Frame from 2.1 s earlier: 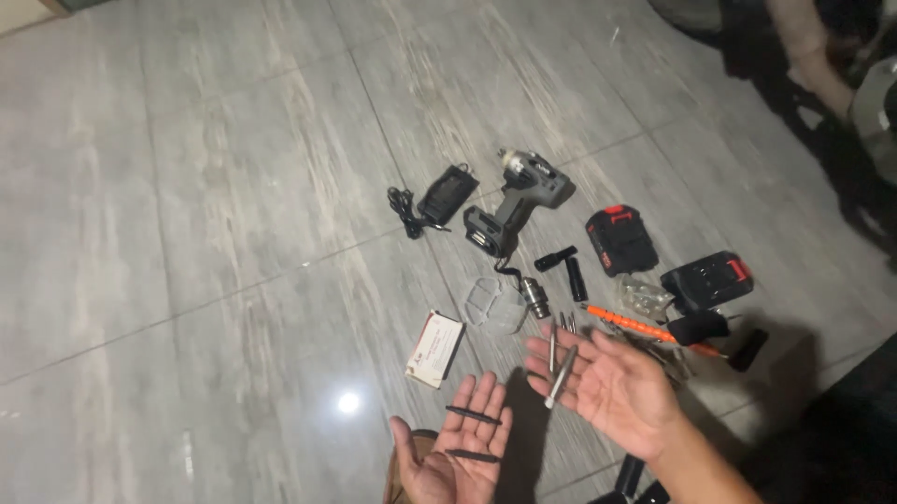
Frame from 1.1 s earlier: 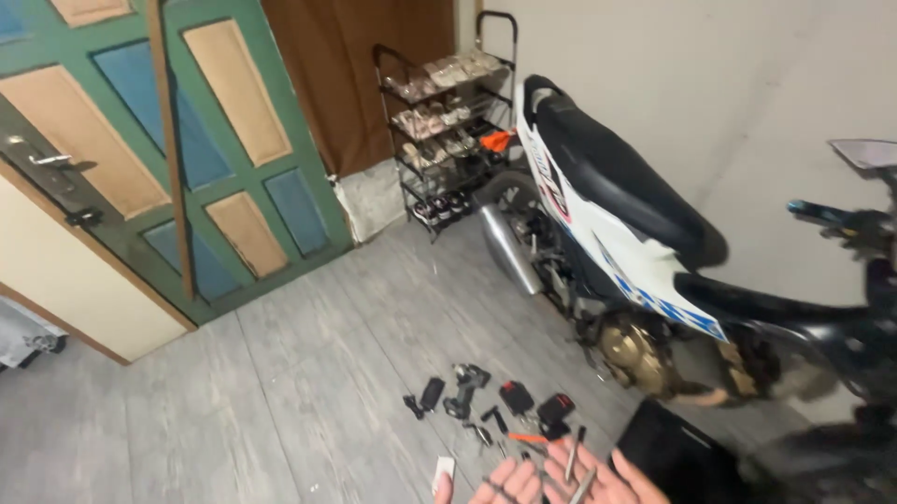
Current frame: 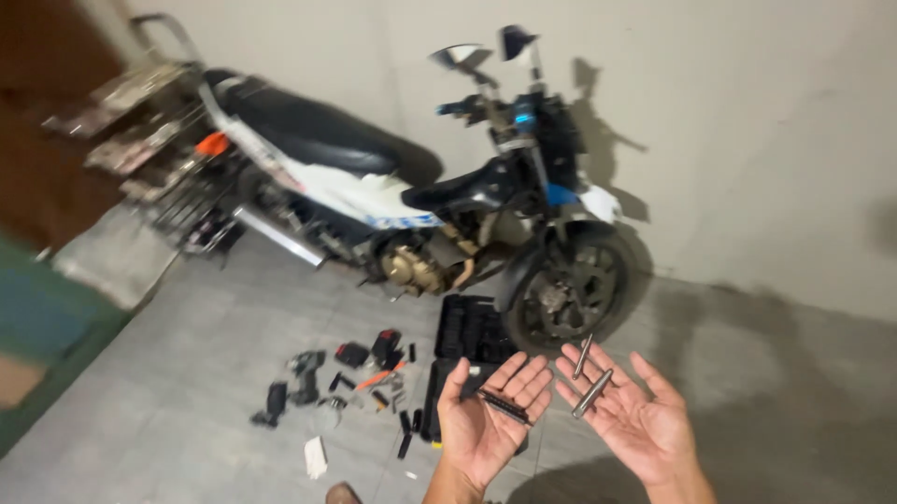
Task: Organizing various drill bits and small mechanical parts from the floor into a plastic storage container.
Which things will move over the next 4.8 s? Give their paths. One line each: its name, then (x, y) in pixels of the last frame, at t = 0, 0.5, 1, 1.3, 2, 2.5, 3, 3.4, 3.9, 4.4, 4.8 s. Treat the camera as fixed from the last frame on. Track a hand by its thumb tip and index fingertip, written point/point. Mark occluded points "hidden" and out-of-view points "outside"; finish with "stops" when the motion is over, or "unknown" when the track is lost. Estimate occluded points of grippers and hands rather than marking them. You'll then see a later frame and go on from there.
pair of black screwdriver bits: (506, 407) (638, 353) (801, 433) outside outside outside outside hidden hidden hidden hidden
bunch of silver metal bits: (589, 381) (739, 382) outside outside outside outside hidden hidden hidden hidden hidden
left hand: (458, 357)/(527, 351) (641, 320)/(683, 319) (833, 390)/(876, 439) outside outside outside unknown
right hand: (635, 354)/(586, 345) (817, 386)/(759, 353) outside outside outside unknown

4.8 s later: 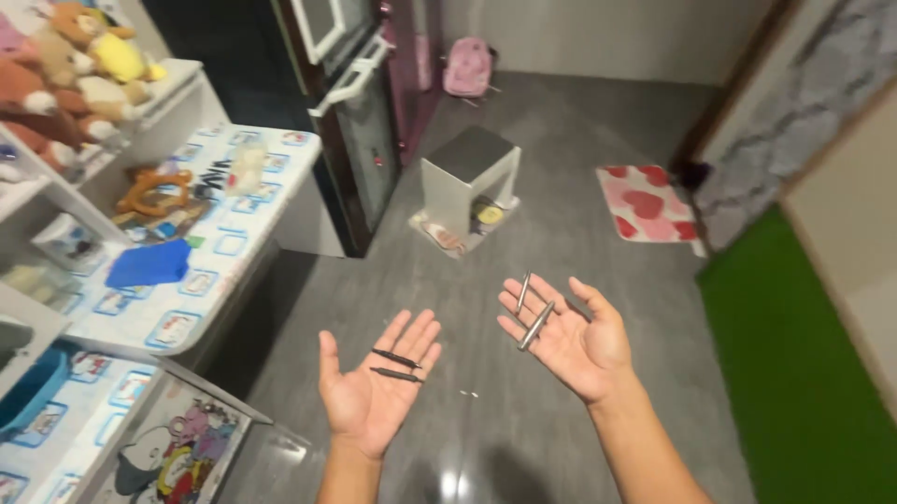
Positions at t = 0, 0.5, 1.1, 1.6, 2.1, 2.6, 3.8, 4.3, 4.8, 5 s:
pair of black screwdriver bits: (397, 367) (314, 213) (301, 160) (270, 168) (216, 179) (200, 173) (229, 175) (222, 169) (213, 162) (211, 166)
bunch of silver metal bits: (531, 315) (417, 178) (369, 132) (320, 128) (253, 153) (229, 162) (238, 167) (229, 149) stops
left hand: (319, 330)/(409, 312) (252, 184)/(321, 174) (260, 146)/(298, 140) (233, 162)/(262, 155) (169, 174)/(205, 164) (161, 168)/(192, 160) (225, 176)/(218, 172) (222, 169)/(212, 169) (211, 158)/(204, 169) (178, 179)/(186, 190)
right hand: (575, 281)/(530, 275) (444, 151)/(418, 159) (382, 118)/(366, 125) (322, 116)/(310, 122) (244, 144)/(241, 153) (219, 158)/(217, 165) (240, 170)/(230, 164) (234, 156)/(218, 142) (229, 146)/(226, 139) (219, 140)/(216, 136)

